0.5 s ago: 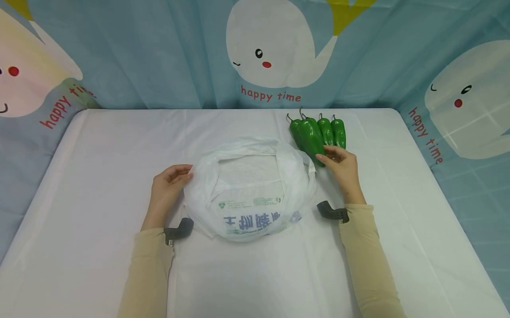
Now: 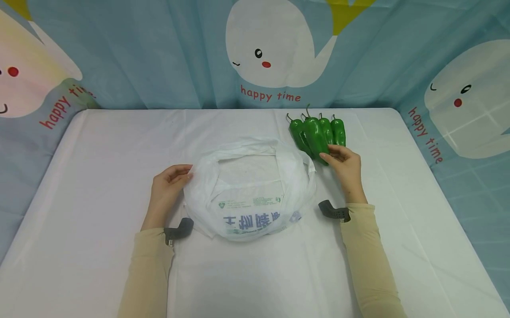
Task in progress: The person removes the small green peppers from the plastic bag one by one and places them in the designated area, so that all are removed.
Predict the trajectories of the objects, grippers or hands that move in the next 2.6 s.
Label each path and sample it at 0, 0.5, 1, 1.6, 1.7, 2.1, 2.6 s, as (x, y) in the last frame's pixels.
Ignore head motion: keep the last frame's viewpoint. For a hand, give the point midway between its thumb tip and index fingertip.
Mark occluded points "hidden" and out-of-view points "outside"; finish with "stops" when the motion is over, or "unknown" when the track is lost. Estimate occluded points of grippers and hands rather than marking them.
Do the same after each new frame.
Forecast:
small green pepper: (316, 140) (325, 137) (337, 135) (356, 139) (358, 140) (357, 145) hidden
right hand: (320, 150) (328, 147) (338, 145) (356, 146) (357, 147) (357, 151) unknown

